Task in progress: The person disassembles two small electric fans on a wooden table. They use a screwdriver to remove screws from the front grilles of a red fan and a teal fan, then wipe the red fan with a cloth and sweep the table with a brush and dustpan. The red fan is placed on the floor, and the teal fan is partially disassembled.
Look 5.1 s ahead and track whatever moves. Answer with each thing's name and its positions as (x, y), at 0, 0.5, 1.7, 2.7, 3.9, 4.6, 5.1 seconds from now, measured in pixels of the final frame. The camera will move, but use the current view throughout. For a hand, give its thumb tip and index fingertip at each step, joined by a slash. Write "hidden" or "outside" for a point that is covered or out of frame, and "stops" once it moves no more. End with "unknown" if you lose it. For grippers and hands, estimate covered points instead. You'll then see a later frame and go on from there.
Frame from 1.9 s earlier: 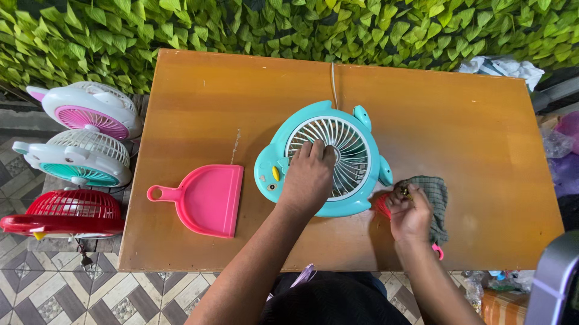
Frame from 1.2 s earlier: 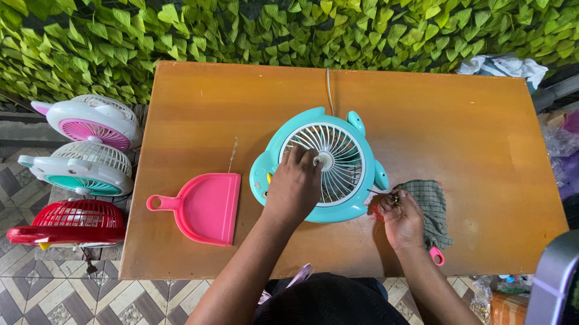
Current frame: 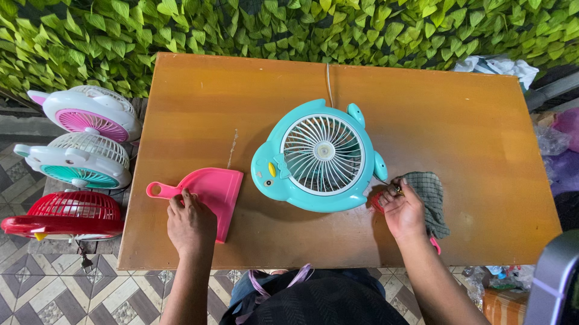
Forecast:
teal penguin-shaped fan: (319, 156) (319, 156) (318, 158) (331, 153) (344, 139) (334, 136) (319, 141)
round white fan grille: (323, 153) (323, 153) (323, 153) (333, 148) (310, 176) (202, 194) (277, 192)
yellow and black screwdriver: (394, 189) (404, 189) hidden (392, 173) hidden hidden hidden
small cream plastic ring: (324, 150) (324, 150) (324, 150) (324, 150) (301, 182) (209, 194) (206, 197)
left hand: (197, 198)/(186, 192) (212, 213)/(197, 195) (281, 178)/(278, 175) (338, 179)/(313, 144) (314, 207)/(284, 170) (196, 216)/(217, 190) (270, 225)/(267, 192)
right hand: (404, 180)/(398, 184) (415, 177)/(414, 180) (373, 192)/(371, 194) (379, 168)/(376, 150) (393, 150)/(387, 135) (389, 151)/(386, 140) (374, 162)/(375, 149)

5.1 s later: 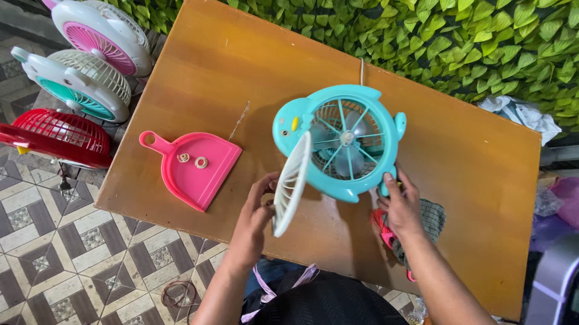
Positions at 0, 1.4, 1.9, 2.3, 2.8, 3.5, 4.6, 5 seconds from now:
teal penguin-shaped fan: (341, 142) (332, 143) (332, 143) (332, 143) (329, 144) (323, 145) stops
round white fan grille: (291, 184) (420, 134) (409, 125) stops
yellow and black screwdriver: hidden (442, 161) (436, 156) (459, 171) (388, 148) (369, 140) hidden hidden
left hand: (272, 213)/(277, 179) (284, 191)/(280, 184) (301, 168)/(265, 146) (351, 167)/(327, 124) (345, 173)/(321, 128) (341, 171)/(318, 127) stops
right hand: (388, 178)/(391, 164) (433, 149)/(434, 147) (431, 152)/(426, 158) (483, 160)/(467, 168) (393, 146)/(384, 147) (367, 139)/(361, 139) (335, 140)/(354, 134) (347, 135)/(354, 123)

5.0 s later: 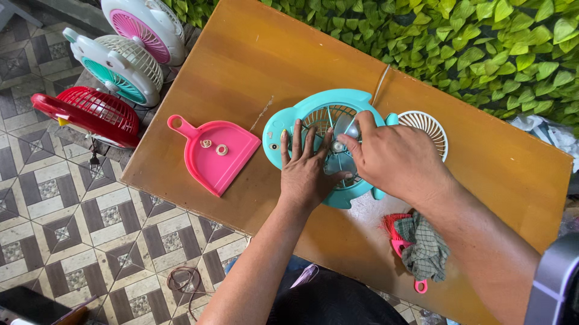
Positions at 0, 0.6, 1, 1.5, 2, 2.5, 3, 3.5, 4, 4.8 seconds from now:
yellow and black screwdriver: hidden hidden hidden (354, 140) (387, 122) (374, 130) (375, 130) (370, 136) (361, 141) hidden
left hand: (348, 177)/(330, 128) (350, 175)/(331, 128) (351, 174)/(331, 128) (349, 176)/(330, 128) (343, 163)/(335, 139) (334, 160)/(333, 143) stops
right hand: (357, 142)/(367, 130) (345, 144)/(358, 131) (346, 140)/(348, 122) (350, 148)/(354, 136) (381, 120)/(390, 118) (366, 127)/(376, 125) (367, 128)/(378, 125) (358, 137)/(369, 133) (356, 143)/(356, 125) (358, 144)/(363, 131)

